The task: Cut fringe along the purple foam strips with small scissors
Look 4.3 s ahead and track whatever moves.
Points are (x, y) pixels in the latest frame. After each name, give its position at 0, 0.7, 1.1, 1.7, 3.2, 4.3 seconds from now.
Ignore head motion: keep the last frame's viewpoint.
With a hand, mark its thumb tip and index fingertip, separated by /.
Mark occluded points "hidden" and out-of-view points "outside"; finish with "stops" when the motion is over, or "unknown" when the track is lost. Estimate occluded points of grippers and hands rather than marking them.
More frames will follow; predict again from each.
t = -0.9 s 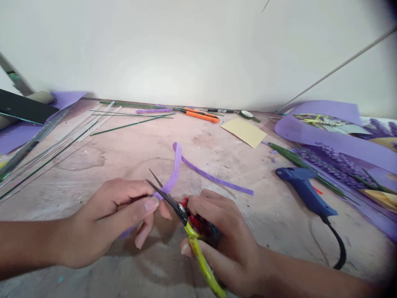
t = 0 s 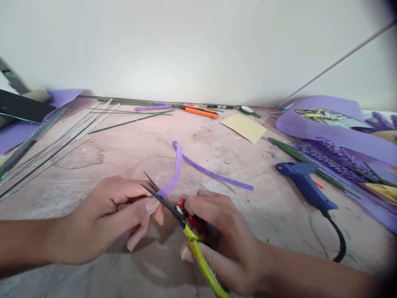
small scissors with yellow and red handles: (186, 227) (184, 221) (183, 220) (184, 217) (181, 221) (181, 221)
left hand: (158, 199)/(158, 227) (155, 189)/(143, 227) (155, 189)/(157, 216) (157, 189)/(153, 217) (153, 189)/(160, 214) (152, 191)/(155, 217)
right hand: (171, 243)/(204, 237) (168, 232)/(201, 233) (170, 232)/(200, 236) (170, 226)/(201, 231) (172, 230)/(198, 234) (168, 229)/(196, 231)

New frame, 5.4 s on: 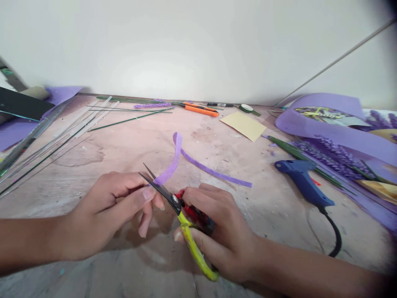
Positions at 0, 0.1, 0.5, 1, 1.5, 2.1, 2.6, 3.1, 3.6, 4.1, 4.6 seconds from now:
thin purple foam strip: (178, 138) (176, 138) (178, 139) (176, 138) (182, 135) (181, 135) (182, 138) (179, 131) (180, 132) (186, 138) (184, 123)
left hand: (155, 189)/(152, 221) (154, 187)/(149, 224) (158, 192)/(156, 228) (155, 192)/(159, 218) (155, 187)/(157, 209) (153, 188)/(153, 217) (158, 194)/(159, 223) (153, 181)/(148, 212) (150, 184)/(152, 212) (155, 193)/(154, 222) (152, 173)/(150, 206)
right hand: (169, 225)/(195, 228) (168, 226)/(196, 226) (171, 228)/(193, 226) (171, 231)/(199, 230) (170, 223)/(199, 228) (170, 222)/(196, 227) (171, 232)/(199, 231) (168, 221)/(194, 225) (165, 219)/(193, 223) (163, 231)/(195, 234) (170, 215)/(198, 220)

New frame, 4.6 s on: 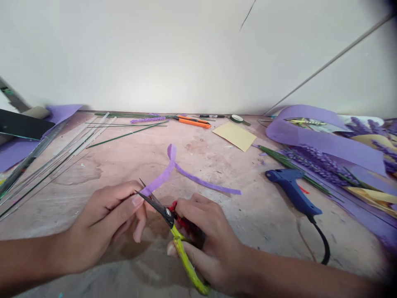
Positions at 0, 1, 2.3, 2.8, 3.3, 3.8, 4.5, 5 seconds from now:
left hand: (144, 197)/(143, 228) (148, 209)/(150, 233) (149, 205)/(152, 231) (145, 208)/(151, 234) (146, 207)/(151, 234) (145, 203)/(143, 239) (154, 203)/(158, 217) (149, 205)/(152, 228)
right hand: (161, 237)/(187, 239) (163, 246)/(188, 248) (161, 243)/(188, 245) (161, 241)/(182, 241) (162, 242)/(190, 244) (161, 238)/(186, 243) (161, 241)/(191, 245) (162, 243)/(192, 244)

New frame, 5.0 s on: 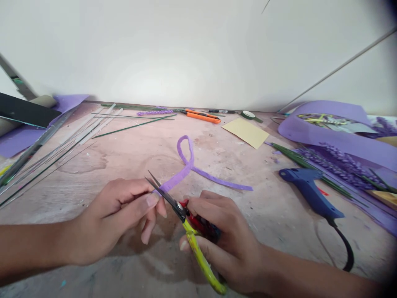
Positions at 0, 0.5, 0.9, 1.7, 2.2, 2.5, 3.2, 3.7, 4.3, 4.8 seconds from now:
small scissors with yellow and red handles: (185, 222) (184, 222) (184, 222) (185, 185) (196, 161) (195, 161) (208, 164) (204, 189) (212, 185) (200, 204)
thin purple foam strip: (185, 137) (185, 136) (184, 136) (170, 120) (170, 120) (170, 120) (179, 124) (192, 138) (190, 123) (210, 107)
black smartphone: (26, 111) (26, 111) (26, 111) (15, 101) (21, 104) (25, 106) (31, 109) stops
left hand: (160, 193)/(162, 218) (156, 193)/(150, 228) (157, 193)/(160, 217) (73, 106)/(65, 99) unknown
right hand: (174, 234)/(205, 238) (171, 234)/(198, 235) (173, 232)/(198, 237) (188, 194)/(200, 197) (201, 167)/(207, 170) (198, 167)/(206, 168) (193, 170)/(206, 173) (182, 195)/(202, 197) (192, 194)/(205, 197) (191, 210)/(209, 214)

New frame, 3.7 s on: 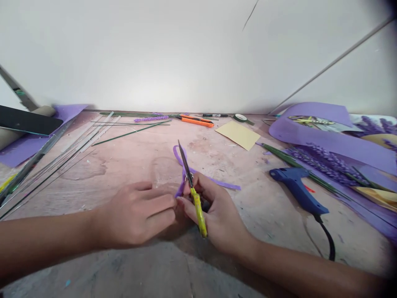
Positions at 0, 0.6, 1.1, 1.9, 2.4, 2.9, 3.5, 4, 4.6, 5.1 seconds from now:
small scissors with yellow and red handles: (193, 190) (200, 187) (190, 204) (184, 206) (185, 212) (185, 212) (184, 211) stops
thin purple foam strip: (176, 148) (172, 136) (181, 129) (184, 134) stops
left hand: (174, 217)/(169, 222) (159, 176)/(158, 191) (152, 159)/(148, 161) (161, 180)/(157, 196) (162, 184)/(156, 205) (163, 185)/(158, 207) (159, 180)/(156, 198) (161, 183)/(155, 207) (162, 183)/(159, 202) (162, 183)/(160, 208)
right hand: (173, 196)/(191, 198) (181, 196)/(194, 198) (181, 210)/(197, 213) (176, 210)/(194, 215) (173, 220)/(199, 220) (175, 221)/(201, 221) (172, 218)/(195, 217) (172, 218)/(199, 221) (176, 217)/(200, 221) (172, 216)/(193, 218)

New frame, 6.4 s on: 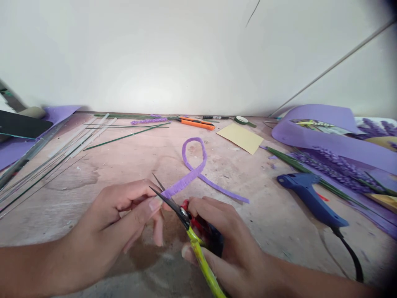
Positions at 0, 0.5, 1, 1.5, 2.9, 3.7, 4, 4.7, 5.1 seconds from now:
left hand: (160, 198)/(159, 233) (163, 205)/(159, 249) (157, 193)/(156, 231) (157, 199)/(158, 238) (159, 204)/(161, 245) (160, 200)/(163, 242) (159, 199)/(164, 238) (164, 200)/(172, 220) (160, 201)/(163, 239)
right hand: (174, 237)/(204, 242) (177, 246)/(208, 249) (176, 236)/(205, 244) (176, 239)/(200, 245) (176, 240)/(203, 247) (174, 240)/(200, 244) (177, 241)/(206, 249) (176, 242)/(201, 246) (178, 245)/(204, 246)

